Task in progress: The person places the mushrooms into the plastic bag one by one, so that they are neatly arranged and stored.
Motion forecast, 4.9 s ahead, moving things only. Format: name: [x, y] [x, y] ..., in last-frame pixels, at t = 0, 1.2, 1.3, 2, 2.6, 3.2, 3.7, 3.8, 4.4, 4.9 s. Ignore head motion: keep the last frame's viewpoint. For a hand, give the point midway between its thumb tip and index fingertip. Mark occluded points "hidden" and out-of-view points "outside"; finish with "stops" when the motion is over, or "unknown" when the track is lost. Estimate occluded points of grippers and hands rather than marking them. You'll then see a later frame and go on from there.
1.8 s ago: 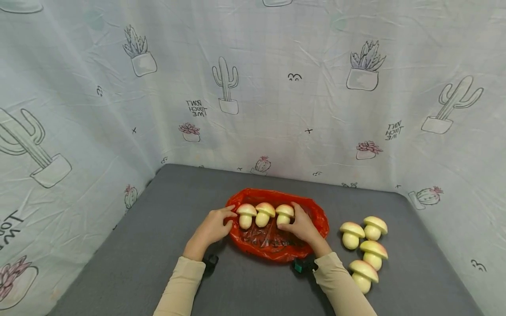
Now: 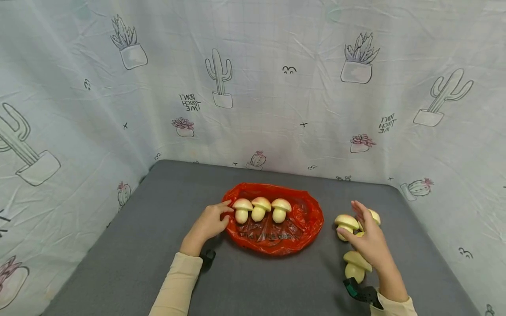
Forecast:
yellow toy mushroom with pink cap: [357, 266] [357, 266] [356, 266] [355, 265] [354, 256] [332, 230] [313, 214] [309, 212] [303, 210] [300, 211]
right hand: [346, 216] [352, 262] [352, 264] [351, 266] [350, 256] [330, 231] [311, 215] [307, 211] [300, 209] [297, 210]

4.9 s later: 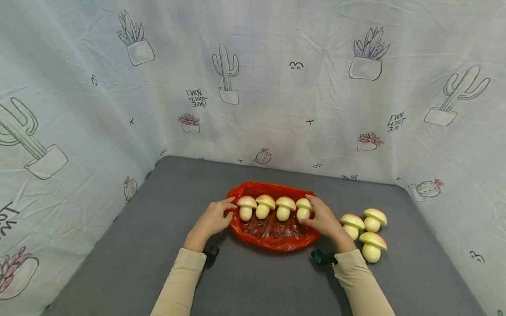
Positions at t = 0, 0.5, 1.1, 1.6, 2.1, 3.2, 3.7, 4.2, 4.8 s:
yellow toy mushroom with pink cap: [372, 247] [372, 247] [372, 247] [372, 247] [372, 247] [371, 246] [374, 245] [373, 238] [339, 229]
right hand: [301, 208] [301, 210] [309, 208] [338, 214] [373, 231] [372, 245] [375, 246] [373, 238] [338, 230]

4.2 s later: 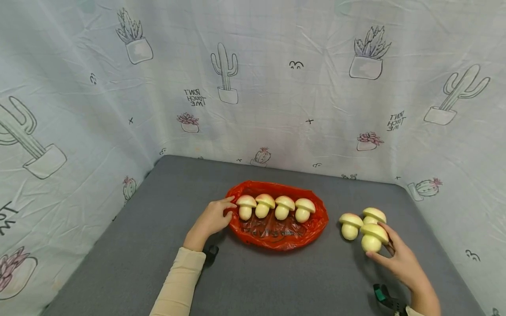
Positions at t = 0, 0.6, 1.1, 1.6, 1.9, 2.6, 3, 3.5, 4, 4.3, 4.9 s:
yellow toy mushroom with pink cap: [373, 238] [339, 230] [303, 225] [269, 221] [262, 221] [256, 222] stops
right hand: [372, 238] [338, 230] [302, 225] [267, 221] [260, 220] [254, 221] unknown

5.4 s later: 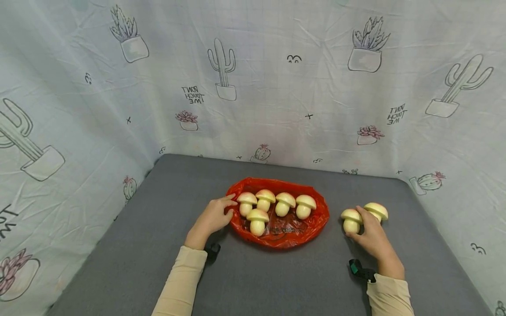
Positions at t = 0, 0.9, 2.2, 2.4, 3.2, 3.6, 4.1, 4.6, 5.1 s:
yellow toy mushroom with pink cap: [352, 221] [346, 215] [285, 220] [281, 222] [277, 225] stops
right hand: [352, 222] [346, 214] [284, 221] [279, 222] [275, 226] [276, 225] [303, 213] [363, 208] [388, 214]

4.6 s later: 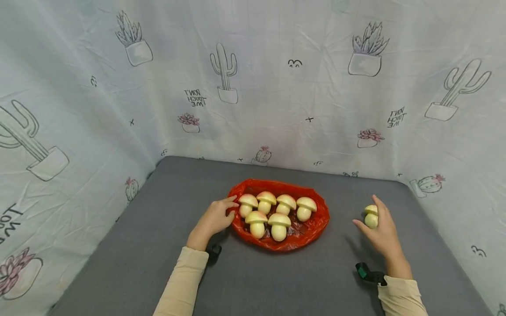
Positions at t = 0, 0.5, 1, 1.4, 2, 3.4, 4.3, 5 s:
yellow toy mushroom with pink cap: [372, 216] [372, 216] [372, 216] [376, 217] [376, 218] [316, 221] [301, 224] [300, 226]
right hand: [363, 209] [388, 216] [385, 219] [380, 220] [380, 221] [318, 222] [301, 225] [300, 228]

